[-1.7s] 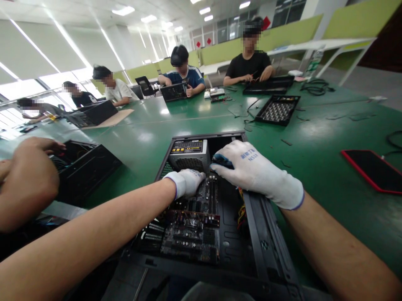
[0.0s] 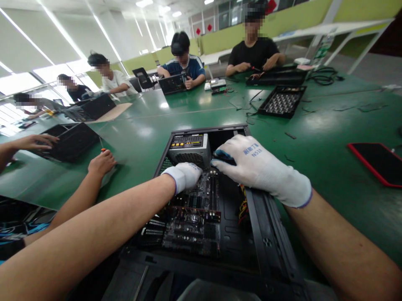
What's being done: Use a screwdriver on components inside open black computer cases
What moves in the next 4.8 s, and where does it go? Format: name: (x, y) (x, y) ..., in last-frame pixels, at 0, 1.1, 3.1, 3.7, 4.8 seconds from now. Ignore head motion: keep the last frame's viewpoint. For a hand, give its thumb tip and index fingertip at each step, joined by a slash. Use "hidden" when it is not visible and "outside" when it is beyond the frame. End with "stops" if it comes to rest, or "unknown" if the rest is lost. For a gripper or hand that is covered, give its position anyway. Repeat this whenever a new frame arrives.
black computer case with yellow-labelled power supply: (212, 209) (212, 209) (114, 184) (57, 170) (57, 170)
black computer case with yellow-labelled power supply and mesh front: (173, 84) (173, 84) (173, 84) (176, 116) (187, 156)
left hand: (198, 185)/(199, 179) (199, 187)/(201, 178) (175, 232)/(177, 234) (170, 209)/(171, 212) (162, 211)/(163, 218)
right hand: (214, 164)/(217, 154) (214, 163)/(218, 155) (144, 154)/(152, 144) (168, 129)/(172, 114) (194, 180)/(204, 172)

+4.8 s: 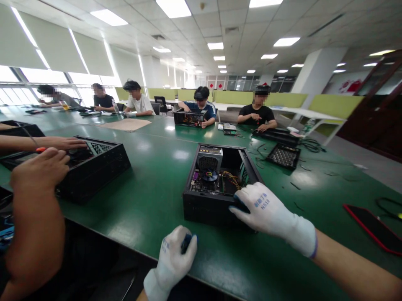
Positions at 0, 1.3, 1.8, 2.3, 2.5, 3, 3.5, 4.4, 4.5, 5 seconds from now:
black computer case with yellow-labelled power supply and mesh front: (221, 184) (255, 240) stops
round black CPU cooler fan: (209, 176) (221, 209) (226, 206) (249, 200) (248, 199) (245, 192) hidden hidden hidden hidden
left hand: (193, 235)/(191, 244) (243, 269)/(236, 280) (243, 269)/(236, 279) (243, 271)/(238, 278) (243, 270)/(238, 277) (242, 268)/(237, 278) (242, 268)/(237, 276) (226, 224)/(229, 210) (222, 224)/(227, 210) (219, 224)/(227, 209)
right hand: (232, 208)/(239, 202) (230, 234)/(230, 222) (236, 227)/(233, 222) (254, 209)/(253, 207) (254, 207)/(253, 205) (249, 197)/(249, 195) (241, 187)/(246, 184) (257, 189)/(255, 182) (257, 189)/(255, 183) (257, 192)/(254, 186)

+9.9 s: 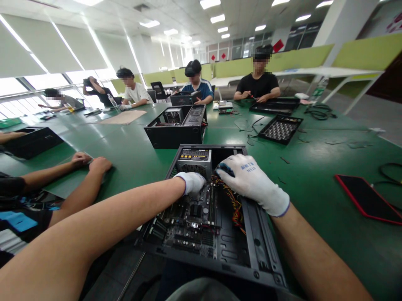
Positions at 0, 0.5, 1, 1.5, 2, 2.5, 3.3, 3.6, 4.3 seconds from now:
black computer case with yellow-labelled power supply and mesh front: (210, 213) (210, 213) (210, 213) (205, 210) (197, 199) (148, 183) (86, 162) stops
large black computer case with orange cables: (177, 125) (177, 125) (177, 125) (177, 125) (177, 125) (177, 125) (173, 128) (175, 129) (179, 154)
left hand: (195, 198)/(203, 189) (198, 198)/(202, 190) (196, 203)/(204, 192) (214, 191)/(212, 183) (192, 241)/(184, 233) (111, 155)/(120, 157) (141, 196)/(142, 190) (68, 153)/(74, 156) (165, 213)/(168, 213)
right hand: (218, 170)/(222, 169) (218, 170)/(223, 170) (219, 170)/(223, 171) (236, 174)/(251, 153) (229, 176)/(238, 161) (150, 161)/(161, 146) (179, 136)/(181, 129) (180, 133)/(181, 127) (192, 164)/(190, 157)

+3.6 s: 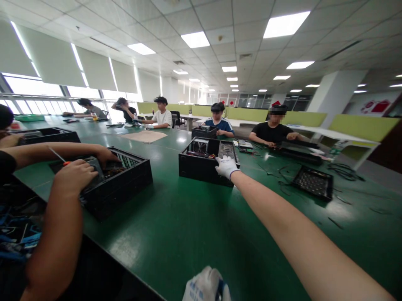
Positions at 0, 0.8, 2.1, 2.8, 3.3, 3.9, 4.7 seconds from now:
large black computer case with orange cables: (209, 161) (227, 194) outside outside stops
square CPU fan with silver heatsink: hidden hidden (277, 255) (254, 241) (266, 217) (264, 217) (271, 217)
left hand: (128, 176)/(128, 179) (223, 287)/(224, 285) outside outside outside outside (262, 252)/(256, 238)
right hand: (216, 167)/(218, 161) (252, 213)/(244, 202) outside (258, 261)/(256, 240) (270, 231)/(272, 214) (263, 216)/(267, 211) (325, 236)/(307, 225)

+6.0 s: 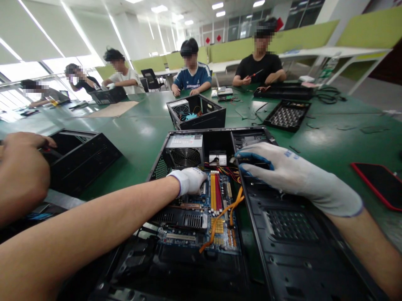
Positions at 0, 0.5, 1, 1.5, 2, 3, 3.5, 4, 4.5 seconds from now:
large black computer case with orange cables: (215, 216) (215, 216) (215, 216) (215, 216) (213, 222) (80, 203) outside stops
black computer case with turquoise fan: (196, 113) (196, 113) (196, 113) (196, 113) (196, 113) (196, 113) (194, 118) (199, 122) (208, 156)
left hand: (200, 194)/(204, 183) (201, 193)/(204, 182) (202, 195)/(204, 182) (202, 196)/(203, 183) (210, 178)/(207, 173) (74, 156)/(92, 161) (164, 224)/(168, 222) (164, 219)/(166, 221) (162, 220)/(166, 223)
right hand: (242, 168)/(236, 157) (242, 168)/(235, 157) (242, 168)/(235, 158) (242, 169)/(236, 156) (269, 162)/(269, 142) (169, 165)/(173, 163) (164, 136)/(174, 129) (180, 131)/(189, 124) (177, 195)/(182, 176)

